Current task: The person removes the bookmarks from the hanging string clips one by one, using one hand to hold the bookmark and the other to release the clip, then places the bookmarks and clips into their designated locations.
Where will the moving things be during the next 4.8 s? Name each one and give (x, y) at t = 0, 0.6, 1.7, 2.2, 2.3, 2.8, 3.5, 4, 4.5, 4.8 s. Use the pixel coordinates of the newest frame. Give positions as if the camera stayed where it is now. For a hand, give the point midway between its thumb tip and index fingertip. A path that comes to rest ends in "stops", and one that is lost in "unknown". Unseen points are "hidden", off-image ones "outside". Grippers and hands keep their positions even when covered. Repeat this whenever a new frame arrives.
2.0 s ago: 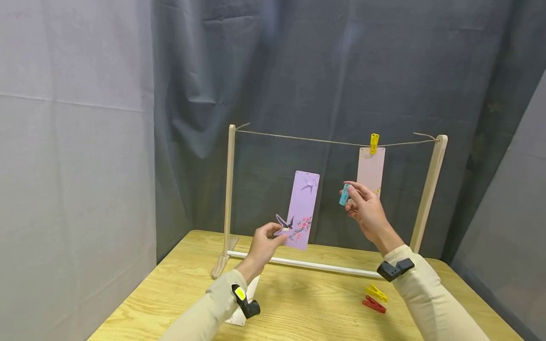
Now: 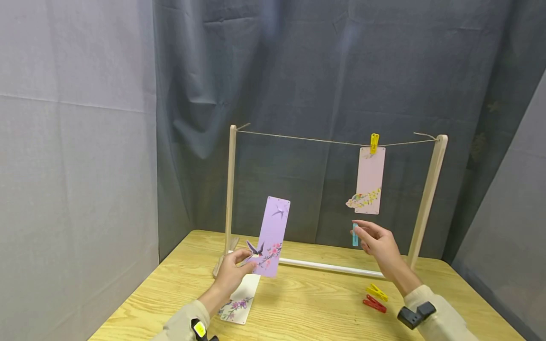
purple bookmark with swallows and blossoms: (271, 237) (263, 249) (254, 266) (251, 271) (251, 271) (252, 277) (249, 279) (246, 286) (245, 291) (245, 293)
blue clothespin: (355, 236) (365, 247) (386, 280) (397, 291) (398, 288) (398, 288) (398, 293) stops
left hand: (264, 257) (255, 269) (245, 286) (241, 289) (242, 290) (242, 295) (240, 296) (239, 296) stops
right hand: (359, 223) (368, 235) (386, 262) (397, 274) (397, 276) (396, 280) (393, 284) stops

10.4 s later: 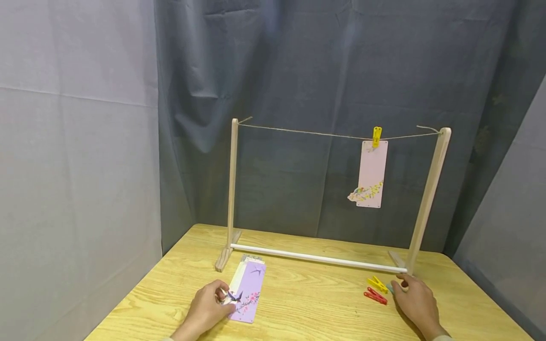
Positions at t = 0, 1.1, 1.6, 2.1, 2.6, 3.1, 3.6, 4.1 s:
left hand: (242, 296) (252, 279) (261, 264) (268, 253) (280, 242) (296, 232) (318, 222) (340, 206)
right hand: (399, 276) (396, 257) (398, 238) (402, 216) (405, 200) (399, 187) (396, 175) (390, 164)

